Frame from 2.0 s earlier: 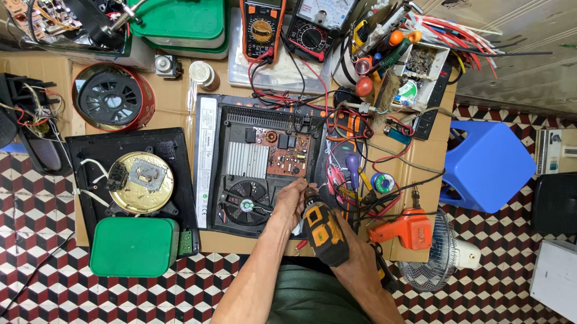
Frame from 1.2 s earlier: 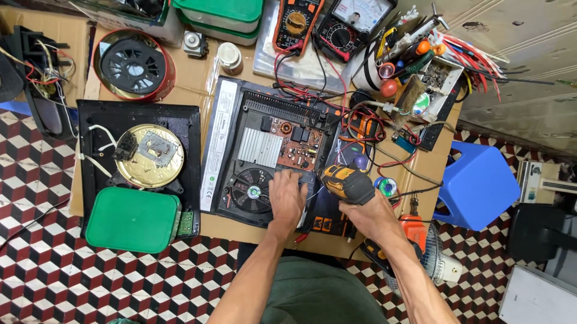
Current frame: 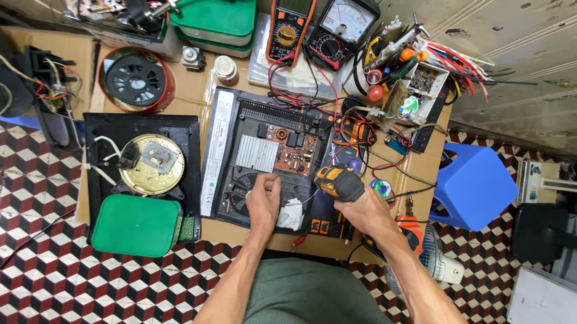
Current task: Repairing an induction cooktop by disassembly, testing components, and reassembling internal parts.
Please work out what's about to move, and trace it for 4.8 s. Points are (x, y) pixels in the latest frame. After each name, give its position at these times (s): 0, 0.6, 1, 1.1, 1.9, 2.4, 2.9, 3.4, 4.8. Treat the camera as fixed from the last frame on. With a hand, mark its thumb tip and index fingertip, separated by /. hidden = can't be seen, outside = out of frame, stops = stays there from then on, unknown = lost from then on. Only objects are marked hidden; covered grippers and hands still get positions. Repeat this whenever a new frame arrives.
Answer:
yellow and black cordless drill: (339, 183) (354, 186) (378, 238) (379, 238) (380, 236) (352, 217) (345, 187) (344, 171) (345, 135)
left hand: (279, 180)/(275, 178) (277, 187)/(281, 188) (283, 187)/(294, 188) (283, 187)/(294, 188) (289, 177)/(294, 183) (316, 156)/(321, 155) (316, 155)/(316, 150) (314, 151)/(317, 147) (284, 180)/(282, 173)
right hand: (338, 205)/(347, 196) (349, 208)/(351, 189) (360, 259)/(359, 252) (360, 259)/(359, 255) (361, 252)/(362, 240) (344, 233)/(363, 197) (336, 203)/(347, 192) (336, 189)/(344, 177) (345, 157)/(349, 148)

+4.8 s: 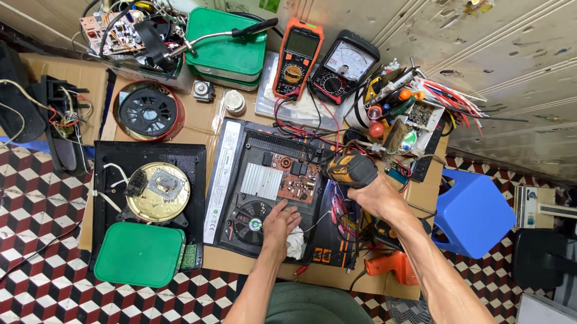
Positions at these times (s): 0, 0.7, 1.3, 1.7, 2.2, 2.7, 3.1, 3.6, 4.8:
yellow and black cordless drill: (351, 170) (353, 165) (359, 237) (298, 255) (240, 255) (233, 254) (235, 256) (234, 260) (240, 259)
small dark grey mica plate: (136, 183) (136, 183) (136, 183) (136, 183) (136, 183) (136, 183) (137, 185) (115, 163) (124, 184)
left hand: (289, 209)/(287, 201) (278, 222)/(276, 213) (212, 237)/(214, 225) (136, 210)/(136, 202) (149, 209)/(148, 203) (128, 202)/(119, 195) (136, 198)/(127, 189) (112, 176)/(105, 165) (154, 211)/(154, 202)
right hand: (351, 192)/(354, 182) (358, 189)/(363, 174) (339, 255)/(336, 237) (282, 277)/(285, 261) (227, 275)/(232, 263) (222, 279)/(225, 268) (224, 278)/(231, 268) (220, 283)/(225, 270) (227, 282)/(229, 272)

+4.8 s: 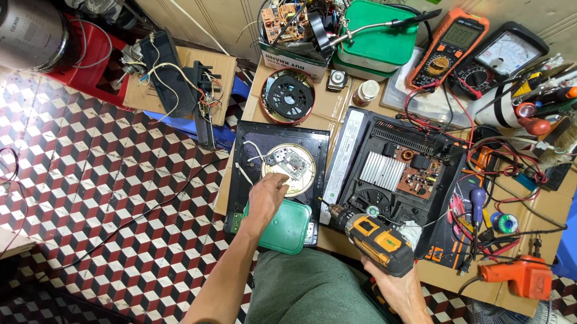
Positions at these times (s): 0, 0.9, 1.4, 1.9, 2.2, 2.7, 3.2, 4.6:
yellow and black cordless drill: (378, 242) (378, 245) (379, 243) (377, 243) (376, 244) (374, 246) (373, 248) (409, 248)
left hand: (286, 187)/(286, 179) (293, 186)/(289, 180) (289, 188)/(288, 173) (272, 186)/(268, 176) (267, 181)/(268, 177) (275, 188)/(275, 186) (284, 191)/(282, 185) (313, 174)/(318, 178)
right hand: (365, 262)/(365, 253) (366, 262)/(369, 254) (368, 262)/(370, 254) (365, 262)/(364, 253) (363, 263)/(365, 252) (362, 265)/(362, 254) (362, 268)/(363, 256) (383, 262)/(386, 253)

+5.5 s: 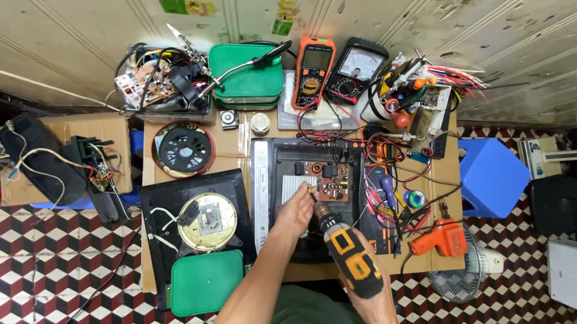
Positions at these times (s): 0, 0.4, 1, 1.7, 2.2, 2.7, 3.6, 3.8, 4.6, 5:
yellow and black cordless drill: (351, 257) (351, 204) (342, 184) (340, 164) (339, 165) (343, 159) (340, 158) (341, 154) (363, 235) (349, 248)
left hand: (304, 184)/(310, 187) (315, 177)/(317, 170) (309, 180)/(308, 174) (301, 196)/(293, 183) (283, 218)/(271, 204) (279, 222)/(268, 207) (297, 229)/(288, 212) (293, 230)/(284, 212) (234, 254)/(235, 241) (186, 261)/(182, 251)
right hand: (340, 272)/(355, 233) (348, 220)/(355, 184) (341, 204)/(345, 168) (339, 183)/(347, 178) (340, 186)/(346, 174) (342, 178)/(340, 163) (346, 179)/(349, 161) (348, 177)/(350, 161) (350, 253)/(345, 232) (337, 267)/(336, 258)

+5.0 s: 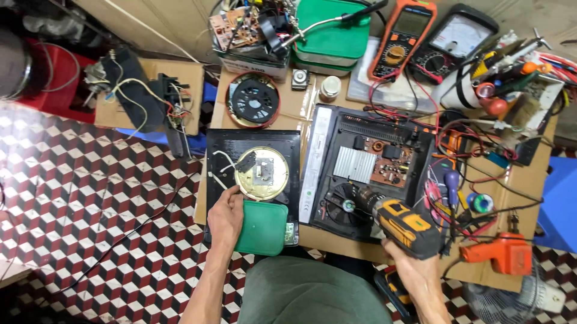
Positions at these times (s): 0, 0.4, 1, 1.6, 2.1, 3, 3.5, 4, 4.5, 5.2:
yellow and black cordless drill: (404, 227) (372, 234) (342, 239) (338, 240) (341, 242) (342, 244) (344, 245) (348, 245) (349, 243) (352, 239)
left hand: (239, 196)/(237, 187) (238, 186)/(237, 178) (237, 192)/(241, 189) (245, 191)/(246, 190) (249, 188)/(247, 186) (247, 182)/(253, 182) (248, 181)/(253, 184) (260, 179)/(262, 180) (254, 184)/(256, 186) (245, 181)/(246, 177)
right hand: (385, 241)/(386, 233) (359, 252)/(360, 241) (333, 258)/(336, 244) (329, 262)/(332, 249) (331, 262)/(334, 249) (332, 264)/(335, 251) (333, 265)/(336, 252) (337, 266)/(340, 254) (338, 262)/(341, 250) (343, 259)/(347, 248)

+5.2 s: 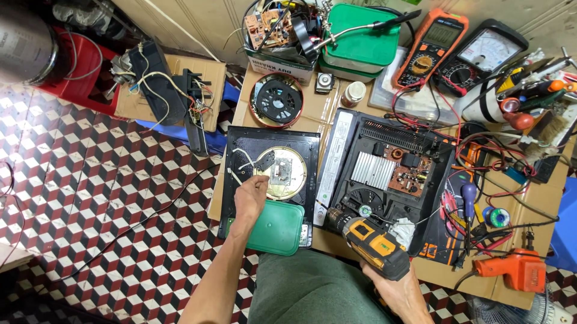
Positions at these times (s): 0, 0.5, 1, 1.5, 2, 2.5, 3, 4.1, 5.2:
yellow and black cordless drill: (373, 247) (370, 245) (369, 246) (373, 246) (390, 247) (385, 246) (387, 253) (398, 240) (397, 230)
left hand: (265, 182)/(266, 178) (260, 186)/(259, 176) (267, 182)/(266, 173) (277, 179)/(274, 176) (290, 173)/(297, 172) (293, 172)/(300, 179) (304, 179)/(308, 182) (370, 192)/(372, 191) (369, 195)/(362, 192)
right hand: (363, 266)/(367, 255) (360, 265)/(362, 253) (359, 266)/(363, 255) (360, 265)/(362, 253) (366, 262)/(369, 248) (364, 262)/(367, 249) (367, 267)/(367, 255) (391, 252)/(415, 222) (395, 246)/(414, 211)

